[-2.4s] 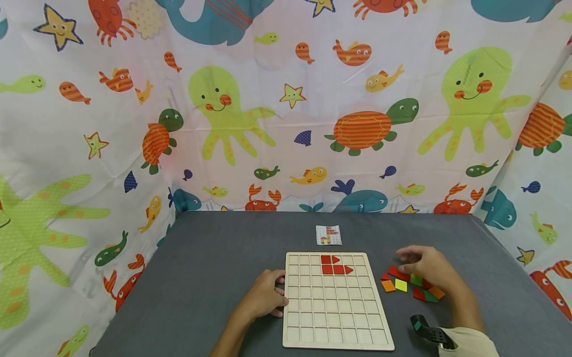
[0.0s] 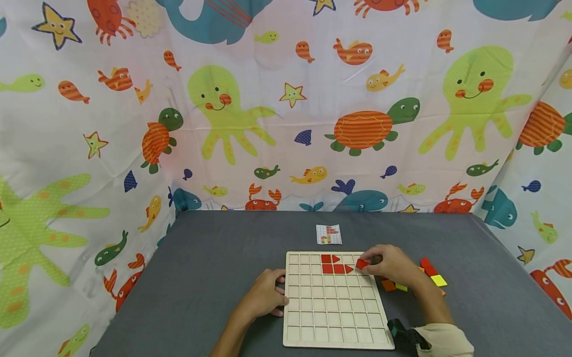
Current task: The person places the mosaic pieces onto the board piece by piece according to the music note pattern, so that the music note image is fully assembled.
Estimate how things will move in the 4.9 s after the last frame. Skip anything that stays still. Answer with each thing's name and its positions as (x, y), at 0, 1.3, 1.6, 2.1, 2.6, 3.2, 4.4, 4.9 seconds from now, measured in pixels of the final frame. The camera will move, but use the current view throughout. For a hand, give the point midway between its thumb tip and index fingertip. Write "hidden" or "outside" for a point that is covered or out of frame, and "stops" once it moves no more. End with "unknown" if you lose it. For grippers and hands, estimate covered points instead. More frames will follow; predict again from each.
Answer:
red square tile: (362, 264) (331, 279) stops
right hand: (361, 265) (331, 279) (331, 279) (330, 278) (329, 275) (354, 267) (404, 273) (403, 274)

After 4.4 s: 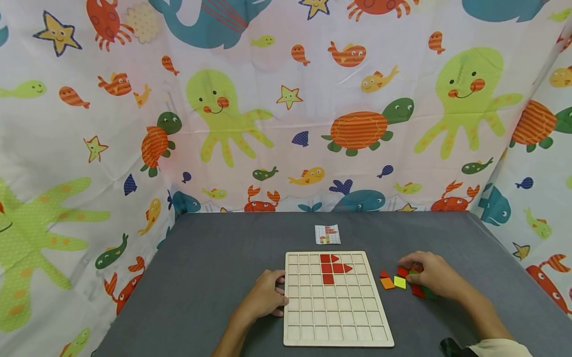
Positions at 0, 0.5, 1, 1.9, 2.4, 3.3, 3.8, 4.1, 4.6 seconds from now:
red square tile: (403, 273) (401, 272) (389, 272) (348, 268) (342, 275) stops
right hand: (401, 271) (401, 272) (388, 271) (350, 266) (343, 272) (341, 275) (340, 275) (342, 274) (366, 263)

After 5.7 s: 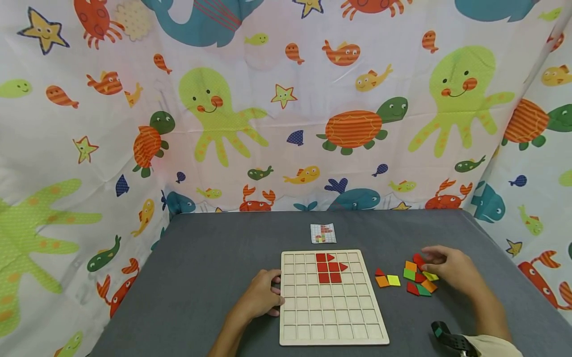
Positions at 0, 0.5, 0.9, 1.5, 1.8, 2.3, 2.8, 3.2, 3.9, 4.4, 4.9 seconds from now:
red square tile: (422, 266) (423, 264) (422, 264) (406, 259) (389, 261) (370, 266) (354, 273) (350, 277) stops
right hand: (421, 258) (421, 262) (423, 264) (406, 259) (390, 261) (370, 265) (355, 271) (350, 274) (348, 273) (361, 264) (372, 261)

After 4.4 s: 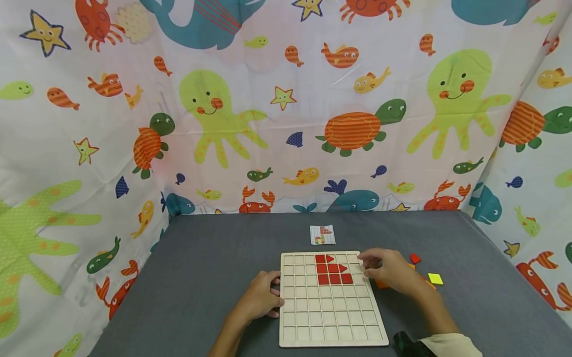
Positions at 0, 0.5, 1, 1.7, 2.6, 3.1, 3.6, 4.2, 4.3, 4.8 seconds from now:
red triangle tile: (378, 274) (378, 274) (378, 274) (378, 273) (377, 272) (373, 271) (362, 273) (356, 276) stops
right hand: (361, 265) (372, 262) (380, 263) (372, 270) (374, 272) (370, 271) (359, 275) stops

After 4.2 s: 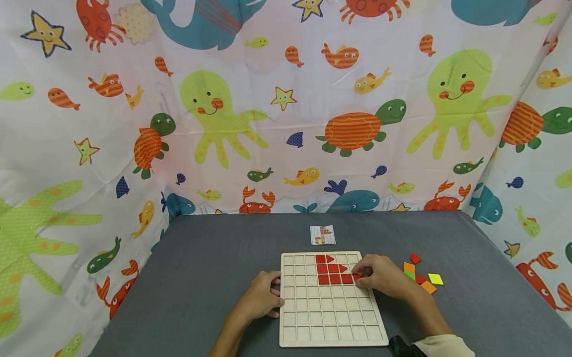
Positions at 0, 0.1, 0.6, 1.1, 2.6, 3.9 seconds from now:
orange square tile: (409, 268) (409, 268) (409, 268) hidden (407, 266) (395, 266)
right hand: (354, 278) (354, 278) (355, 275) (368, 267) (403, 263) (396, 265)

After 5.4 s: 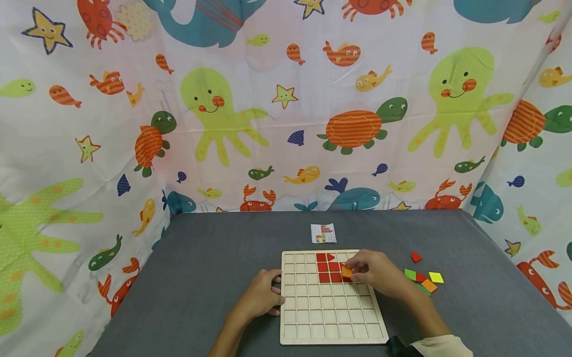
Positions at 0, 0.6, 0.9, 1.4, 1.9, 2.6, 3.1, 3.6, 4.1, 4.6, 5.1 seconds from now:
orange square tile: (347, 272) (332, 282) (330, 285) (328, 288) stops
right hand: (349, 271) (333, 280) (330, 283) (328, 286) (328, 285) (327, 285) (334, 275) (359, 268) (389, 268) (405, 272) (408, 272)

